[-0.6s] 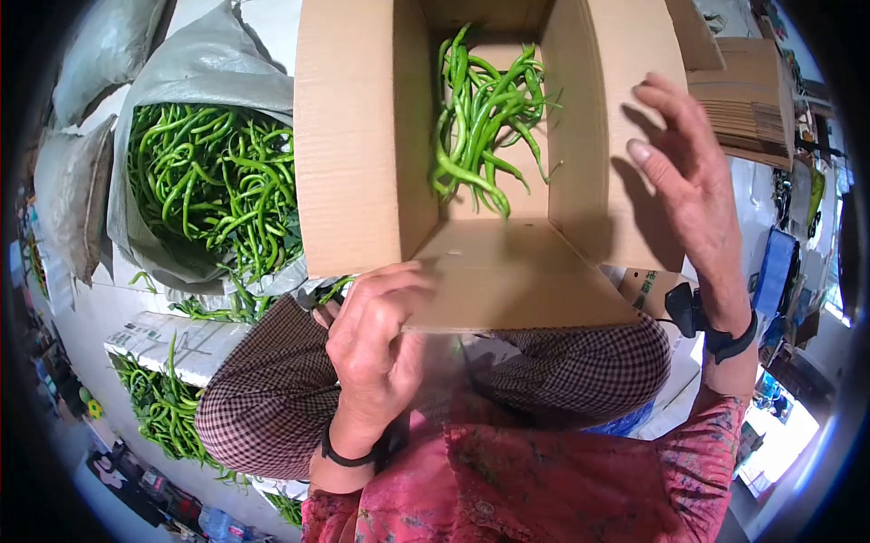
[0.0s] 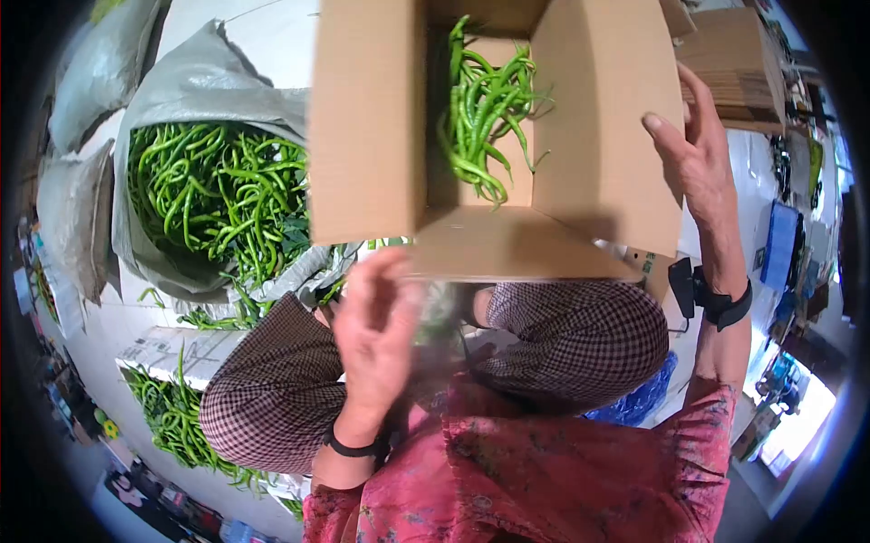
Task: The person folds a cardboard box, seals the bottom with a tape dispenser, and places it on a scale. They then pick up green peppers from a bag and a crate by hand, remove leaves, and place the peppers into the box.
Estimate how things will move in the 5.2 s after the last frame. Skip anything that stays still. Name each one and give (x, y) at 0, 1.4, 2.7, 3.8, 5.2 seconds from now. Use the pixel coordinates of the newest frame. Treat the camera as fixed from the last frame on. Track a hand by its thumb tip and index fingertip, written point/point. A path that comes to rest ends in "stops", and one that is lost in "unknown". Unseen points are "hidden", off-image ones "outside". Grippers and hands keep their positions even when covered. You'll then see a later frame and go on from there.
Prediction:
open cardboard box: (492, 129) (527, 95) stops
bunch of green peppers: hidden (256, 199) (260, 230) (236, 245) (257, 255)
left hand: (420, 294)/(403, 254) (258, 226)/(220, 207) (265, 252)/(265, 244) (251, 243)/(253, 233) (280, 264)/(280, 238)
right hand: (653, 116)/(666, 74) (298, 206)/(306, 176) (307, 227)/(309, 210) (275, 296)/(254, 253) (275, 229)/(274, 222)

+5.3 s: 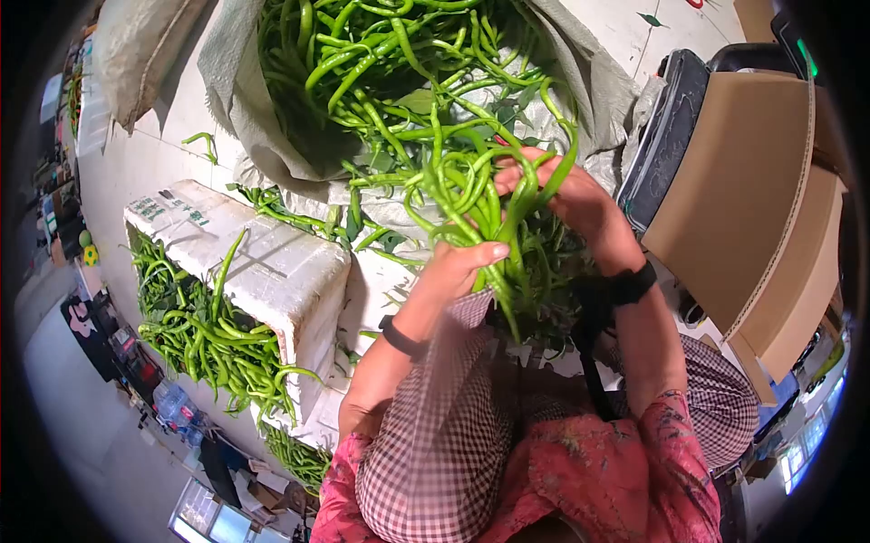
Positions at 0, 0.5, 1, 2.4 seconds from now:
bunch of green peppers: (476, 204) (479, 201) (546, 266) (208, 456)
left hand: (504, 246)/(501, 199) (506, 259)/(509, 224) (550, 328)/(572, 252) (228, 484)/(142, 272)
right hand: (527, 171)/(498, 161) (488, 155)/(463, 133) (620, 244)/(575, 163) (754, 232)/(722, 142)

